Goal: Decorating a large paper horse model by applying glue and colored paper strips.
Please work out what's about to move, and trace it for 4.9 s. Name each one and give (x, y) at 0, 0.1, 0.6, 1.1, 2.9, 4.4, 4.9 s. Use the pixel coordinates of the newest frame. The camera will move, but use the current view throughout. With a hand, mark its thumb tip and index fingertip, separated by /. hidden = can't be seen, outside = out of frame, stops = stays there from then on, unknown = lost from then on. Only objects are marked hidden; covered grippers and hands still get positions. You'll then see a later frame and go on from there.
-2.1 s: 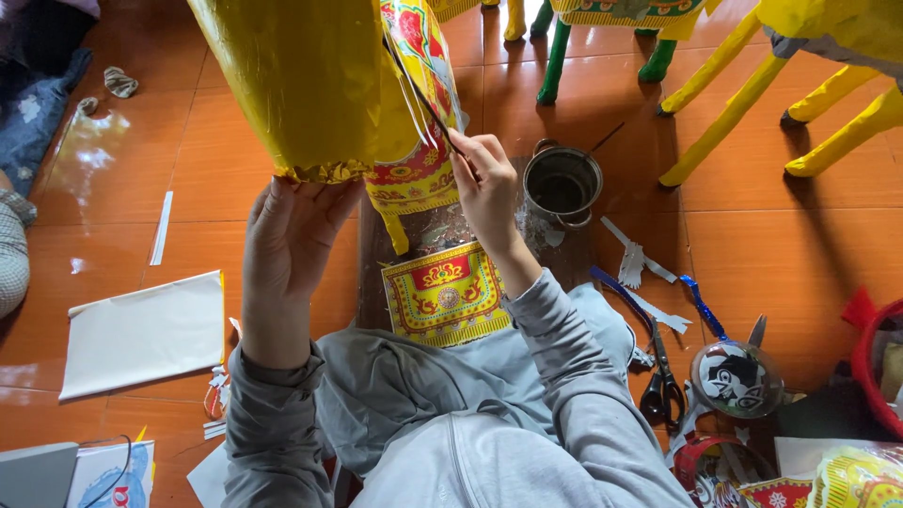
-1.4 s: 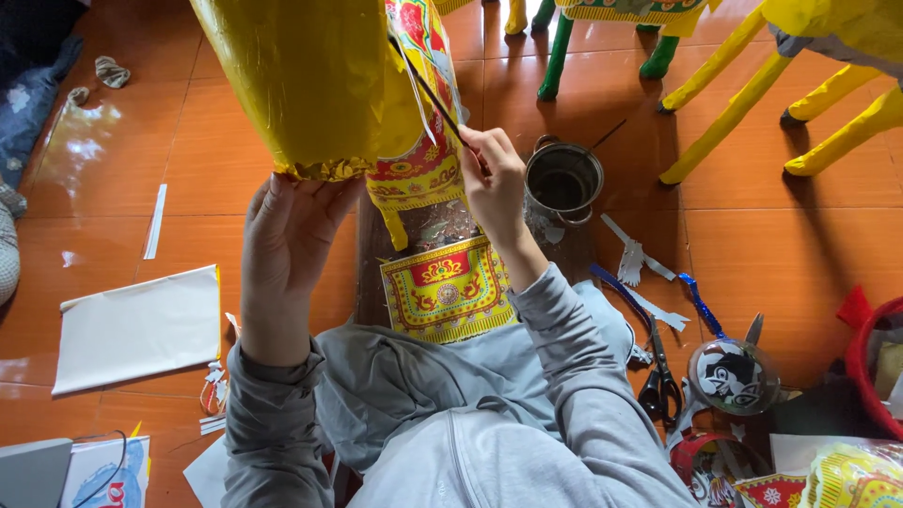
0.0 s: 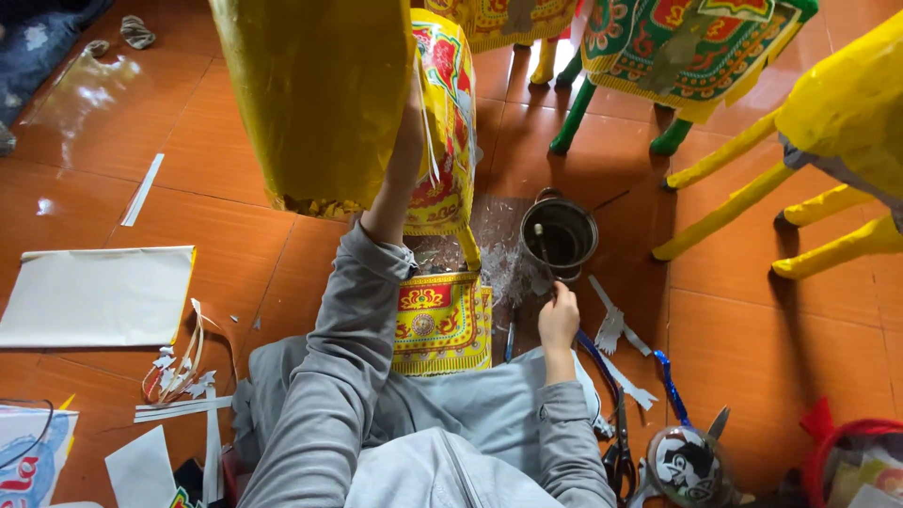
thin glue brush: (546, 257) (553, 257) (549, 262) (534, 268) hidden (558, 257) (564, 283)
left hand: (417, 54)/(439, 46) (423, 54)/(438, 44) (449, 93)/(424, 63) (413, 169)/(368, 126) (406, 293)/(397, 274) (305, 350)/(312, 344) (367, 360)/(373, 354)
right hand: (554, 297)/(554, 279) (562, 291)/(561, 276) (561, 284)/(559, 280) (541, 303)/(538, 293) unknown

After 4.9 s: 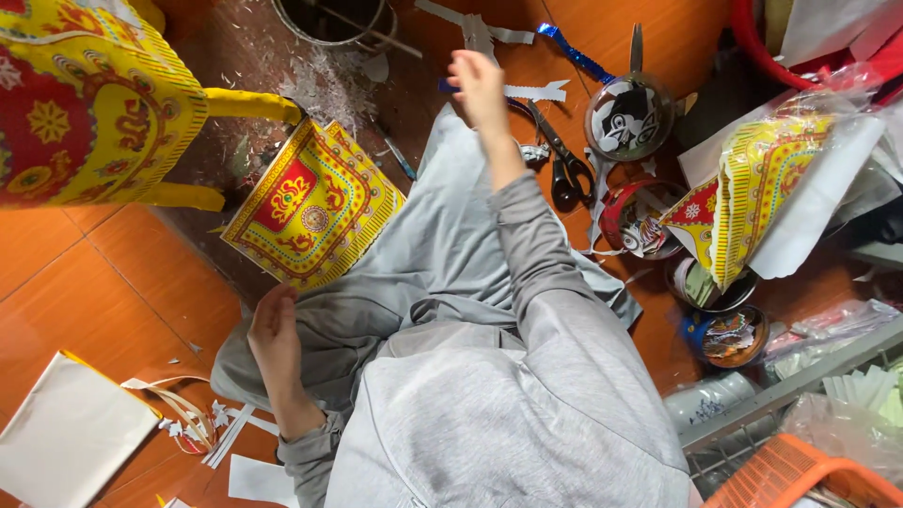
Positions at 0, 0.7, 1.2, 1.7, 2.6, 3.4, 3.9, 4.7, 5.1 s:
purple serrated paper strip: (516, 106) (516, 106) (475, 100) (478, 100) (407, 207) (360, 258) (306, 315) (340, 298) (359, 281)
left hand: (283, 298)/(285, 287) (304, 295)/(304, 282) (308, 297)/(309, 285) (313, 297)/(313, 285) (384, 294)/(376, 258) (338, 295)/(330, 281) (339, 296)/(340, 289) (352, 284)/(346, 277) (358, 283)/(349, 276)
right hand: (457, 60)/(453, 51) (525, 113)/(531, 90) (513, 116)/(518, 113) (514, 120)/(516, 112) (404, 260)/(400, 251) (442, 172)/(443, 173) (347, 296)/(321, 283) (355, 289)/(354, 276) (358, 286)/(359, 274)

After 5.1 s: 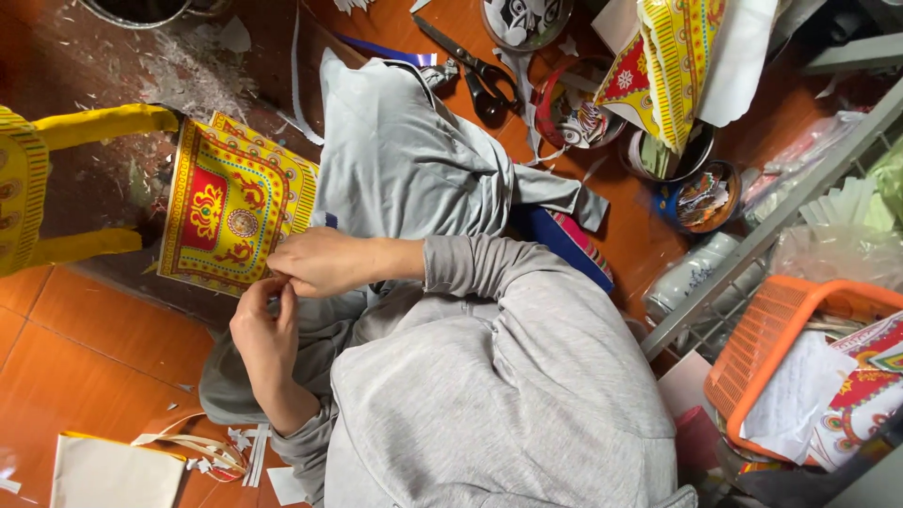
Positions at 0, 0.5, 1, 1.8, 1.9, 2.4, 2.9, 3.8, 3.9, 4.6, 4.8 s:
purple serrated paper strip: (282, 282) (261, 284) (243, 289) outside outside outside outside outside hidden outside outside
purple serrated paper strip: hidden hidden hidden (16, 478) outside outside outside outside outside outside outside
left hand: (289, 283)/(278, 280) (269, 275)/(262, 271) (225, 314)/(217, 311) outside outside unknown
right hand: (290, 286)/(288, 273) (276, 272)/(279, 261) (263, 261)/(263, 258) outside outside unknown

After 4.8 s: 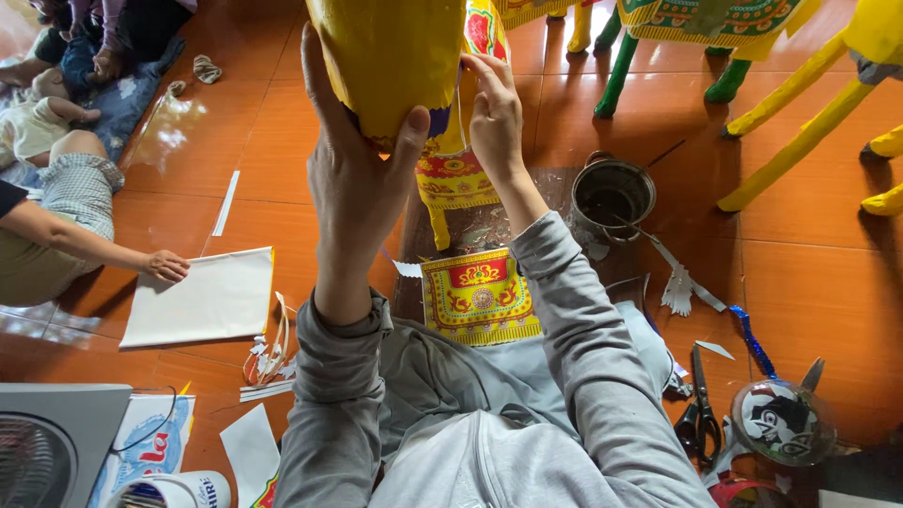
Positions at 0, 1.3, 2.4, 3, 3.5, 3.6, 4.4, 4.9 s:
purple serrated paper strip: (443, 113) (370, 155) stops
purple serrated paper strip: (395, 264) (395, 277) (337, 110) (360, 91) (351, 98) (358, 100) (293, 155) (293, 155)
left hand: (415, 117)/(302, 52) (396, 270)/(399, 274) (346, 82)/(351, 83) (399, 40)/(406, 45) (397, 49)/(398, 53) (400, 50)/(403, 54) (335, 214)/(331, 149) (363, 222)/(355, 149)
right hand: (487, 96)/(466, 53) (444, 282)/(443, 263) (411, 122)/(431, 140) (379, 124)/(386, 102) (354, 125)/(354, 80) (356, 125)/(359, 79) (463, 198)/(439, 168) (443, 197)/(409, 160)

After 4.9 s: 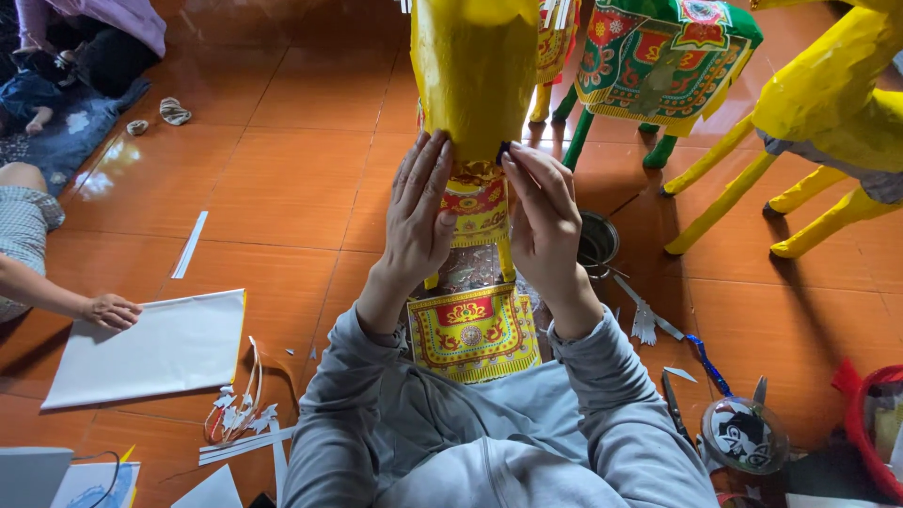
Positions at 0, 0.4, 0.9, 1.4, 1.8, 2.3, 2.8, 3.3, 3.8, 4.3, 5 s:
left hand: (451, 208)/(445, 147) (440, 204)/(432, 152) (459, 194)/(468, 164) (452, 178)/(464, 167) (428, 278)/(443, 271) (351, 185)/(362, 170) (349, 167)/(353, 152) (346, 161)/(357, 149) (375, 132)/(409, 127) (377, 247)/(388, 240) (372, 324)/(380, 322)
right hand: (521, 189)/(508, 154) (522, 191)/(507, 163) (536, 213)/(525, 197) (543, 220)/(536, 208) (543, 301)/(541, 289) (496, 211)/(489, 190) (468, 139)/(469, 102) (473, 133)/(469, 96) (481, 130)/(482, 100) (546, 261)/(547, 245) (690, 414)/(690, 415)

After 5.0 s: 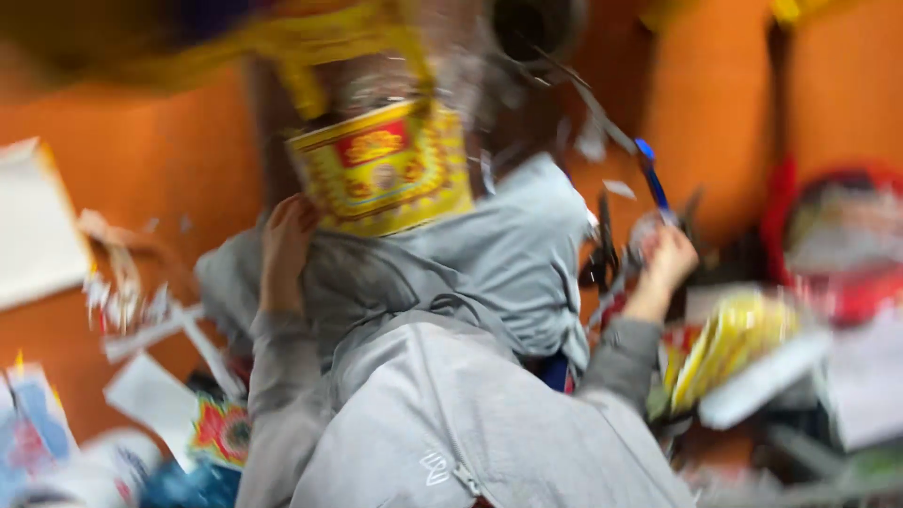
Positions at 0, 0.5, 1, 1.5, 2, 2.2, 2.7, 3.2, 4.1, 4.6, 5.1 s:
shiny blue foil strip: (652, 176) (652, 176) (668, 160) (593, 120) (467, 168) (421, 187) (409, 185) (412, 191) (414, 180) (434, 180) (439, 208)
black scissors: (602, 250) (602, 250) (602, 250) (602, 250) (602, 250) (602, 250) (602, 250) (602, 250) (602, 250) (615, 216) (534, 242)
left hand: (294, 201)/(303, 193) (308, 198)/(316, 191) (302, 208)/(311, 201) (358, 191)/(364, 183) (431, 183)/(437, 176) (397, 161)/(409, 153) (387, 153)/(388, 143) (382, 154)/(388, 144) (384, 149)/(385, 137) (420, 153)/(411, 141) (421, 186)/(422, 191)
right hand: (661, 221)/(662, 222) (685, 198)/(676, 197) (635, 150)/(646, 130) (615, 136)/(650, 108) (449, 176)/(452, 148) (430, 206)/(422, 192) (427, 201)/(420, 195) (432, 188)/(421, 195) (481, 208)/(473, 213) (615, 243)/(635, 213) (547, 287)/(527, 240)

